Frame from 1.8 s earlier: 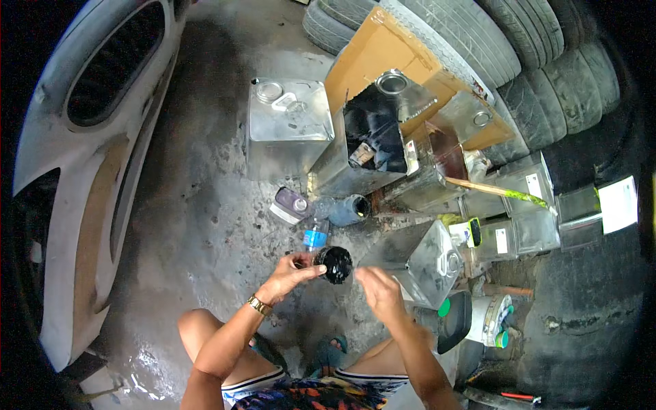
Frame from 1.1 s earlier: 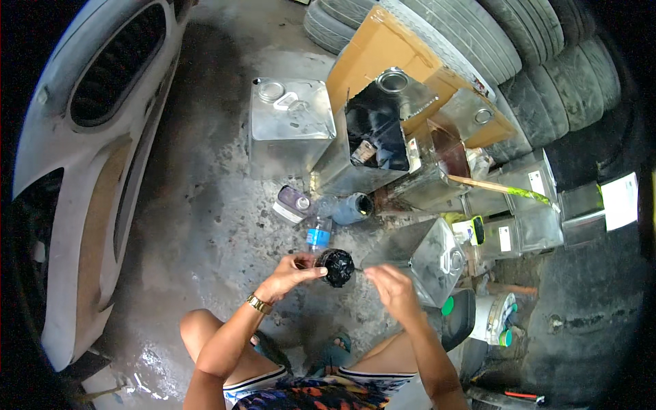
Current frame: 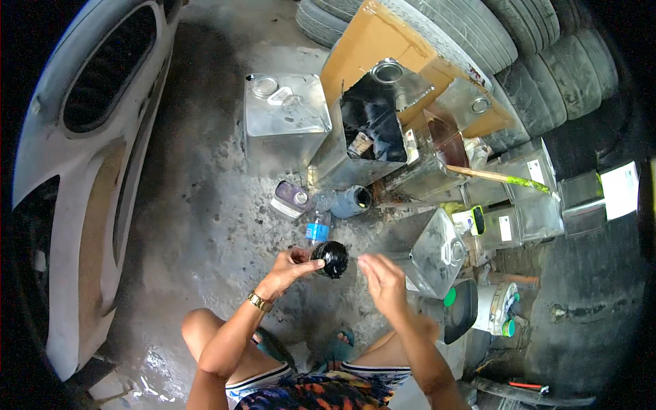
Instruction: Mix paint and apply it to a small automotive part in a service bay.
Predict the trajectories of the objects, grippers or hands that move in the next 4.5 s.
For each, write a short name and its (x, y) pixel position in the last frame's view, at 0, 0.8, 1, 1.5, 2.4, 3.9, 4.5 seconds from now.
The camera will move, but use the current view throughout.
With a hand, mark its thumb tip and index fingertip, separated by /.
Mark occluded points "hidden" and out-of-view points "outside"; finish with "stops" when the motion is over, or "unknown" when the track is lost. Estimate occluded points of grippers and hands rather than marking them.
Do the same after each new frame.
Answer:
thin paint-coated stirring stick: (351, 257) (351, 258) (353, 267) (349, 274) (360, 259) (363, 273) (375, 268)
right hand: (362, 266)/(363, 258) (366, 267)/(365, 258) (369, 280)/(364, 269) (362, 286)/(356, 277) (376, 262)/(373, 258) (382, 292)/(380, 284) (396, 276)/(394, 273)

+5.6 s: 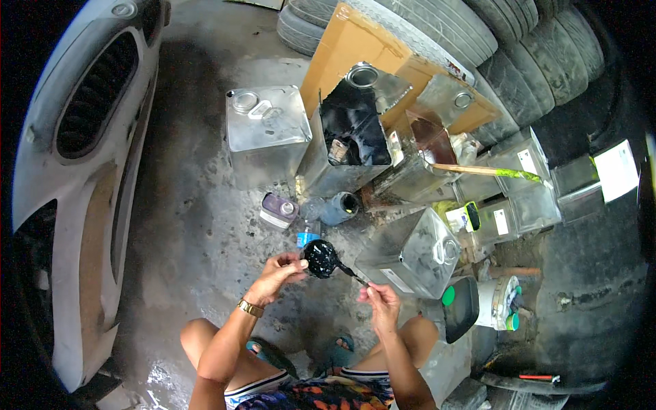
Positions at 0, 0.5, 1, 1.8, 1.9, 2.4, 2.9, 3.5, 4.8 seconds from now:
thin paint-coated stirring stick: (353, 275) (352, 281) (355, 276) (340, 266) (343, 276) (346, 267) (374, 265) (373, 266) (339, 270)
left hand: (303, 260)/(300, 254) (314, 275)/(310, 255) (312, 271)/(303, 261) (318, 276)/(304, 271) (315, 274)/(303, 269) (317, 274)/(303, 269) (314, 267)/(303, 264) (313, 266)/(304, 261) (315, 267)/(304, 267)
right hand: (370, 288)/(368, 283) (371, 281)/(370, 283) (378, 283)/(377, 279) (353, 273)/(354, 268) (355, 280)/(356, 274) (359, 271)/(359, 266) (405, 274)/(405, 269) (405, 278)/(405, 273) (353, 276)/(351, 271)

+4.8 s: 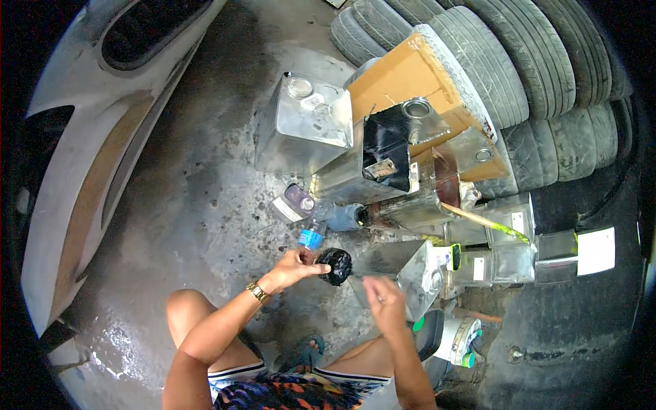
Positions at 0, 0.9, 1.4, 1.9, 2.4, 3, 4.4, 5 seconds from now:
small cup of black paint: (332, 265) (328, 267) (324, 261) (302, 270) (275, 276) (262, 271) (274, 268) (274, 268)
thin paint-coated stirring stick: (355, 275) (349, 265) (338, 270) (303, 270) (281, 270) (268, 258) hidden (278, 255)
large square metal can with handle: (403, 276) (403, 276) (403, 276) (403, 276) (403, 276) (403, 276) (407, 274) (389, 273)
left hand: (327, 267)/(312, 264) (322, 269)/(308, 266) (317, 262)/(308, 259) (293, 271)/(280, 250) (263, 274)/(259, 267) (246, 272)/(250, 268) (422, 290)/(426, 281) (423, 274)/(418, 270)
right hand: (367, 283)/(366, 279) (362, 268)/(361, 263) (351, 290)/(345, 274) (360, 333)/(369, 312) (417, 341)/(423, 329) (393, 344)/(390, 339) (383, 296)/(379, 291) (383, 320)/(373, 307)

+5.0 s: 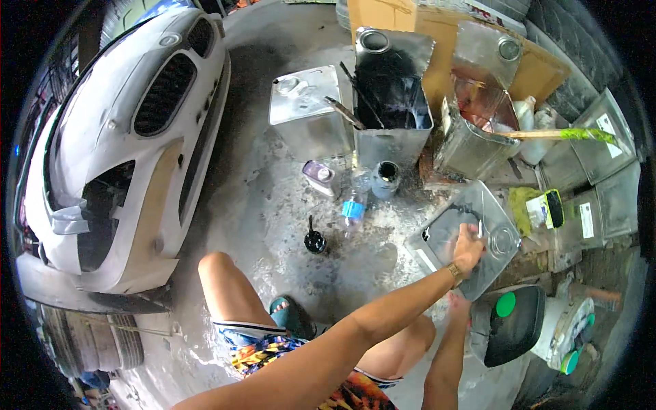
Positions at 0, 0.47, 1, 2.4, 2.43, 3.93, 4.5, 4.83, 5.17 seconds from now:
large square metal can with handle: (464, 242) (443, 267) (414, 269) (388, 248) (387, 248) (415, 247) (384, 252) (383, 259) (409, 268)
left hand: (485, 233)/(480, 228) (446, 270)/(437, 267) (397, 281)/(395, 271) (337, 251)/(335, 249) (336, 251)/(334, 249) unknown
right hand: (469, 305)/(460, 289) (476, 289)/(465, 281) (476, 286)/(457, 276) (489, 276)/(476, 268) (488, 275)/(477, 268) (494, 270)/(483, 261) (457, 266)/(434, 250) (429, 274)/(414, 263) (439, 314)/(428, 304)

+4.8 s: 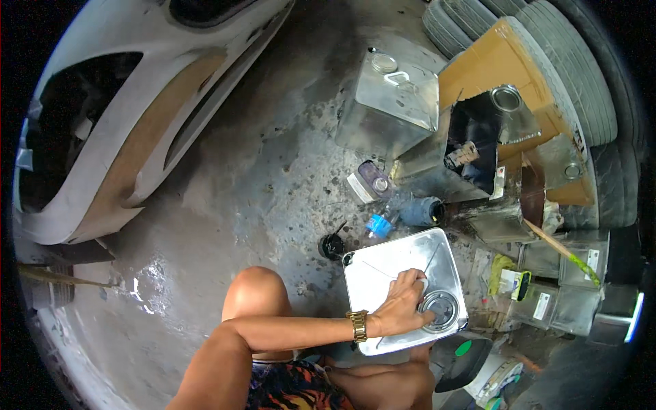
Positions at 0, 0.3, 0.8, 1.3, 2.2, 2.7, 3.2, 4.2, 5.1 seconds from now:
small cup of black paint: (331, 247) (331, 247) (331, 247) (331, 247) (341, 244) (358, 317) hidden hidden hidden
thin paint-coated stirring stick: (339, 231) (339, 231) (339, 231) (339, 231) (355, 244) hidden hidden hidden hidden
large square metal can with handle: (405, 291) (416, 301) (456, 306) (461, 301) (461, 301) (461, 301) hidden hidden hidden
left hand: (428, 311)/(417, 297) (459, 316)/(445, 304) (492, 320)/(484, 306) (336, 259)/(335, 256) (331, 247)/(321, 236) (306, 354)/(281, 282) unknown
right hand: (450, 321)/(433, 304) (431, 347)/(419, 334) (430, 363)/(424, 352) (400, 270)/(403, 259) (358, 247)/(360, 241) outside unknown

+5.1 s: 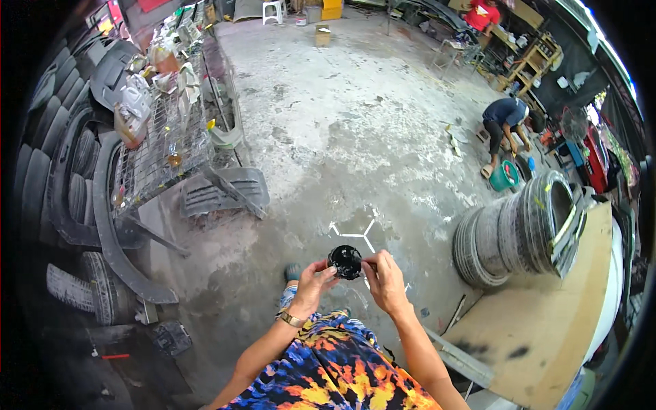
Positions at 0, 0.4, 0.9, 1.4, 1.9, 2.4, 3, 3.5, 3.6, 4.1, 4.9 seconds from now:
small cup of black paint: (344, 262) (317, 172) (310, 106) (316, 64) (295, 39) (286, 27) (276, 12) (261, 5) (259, 5) (255, 1) (245, 1)
thin paint-coated stirring stick: (358, 261) (314, 147) (309, 80) (316, 39) (296, 19) (289, 15) outside outside outside outside outside
left hand: (332, 267)/(331, 259) (305, 170)/(306, 171) (301, 103)/(301, 108) (309, 63)/(309, 66) (289, 37)/(289, 41) (282, 25)/(280, 32) (272, 11)/(272, 15) (257, 5)/(257, 8) (255, 4)/(255, 8) (253, 1)/(252, 4) (242, 1)/(242, 3)
right hand: (364, 265)/(368, 261) (319, 152)/(321, 147) (312, 85)/(314, 81) (320, 42)/(321, 40) (297, 21)/(299, 19) (290, 14)/(291, 16) outside outside outside outside outside

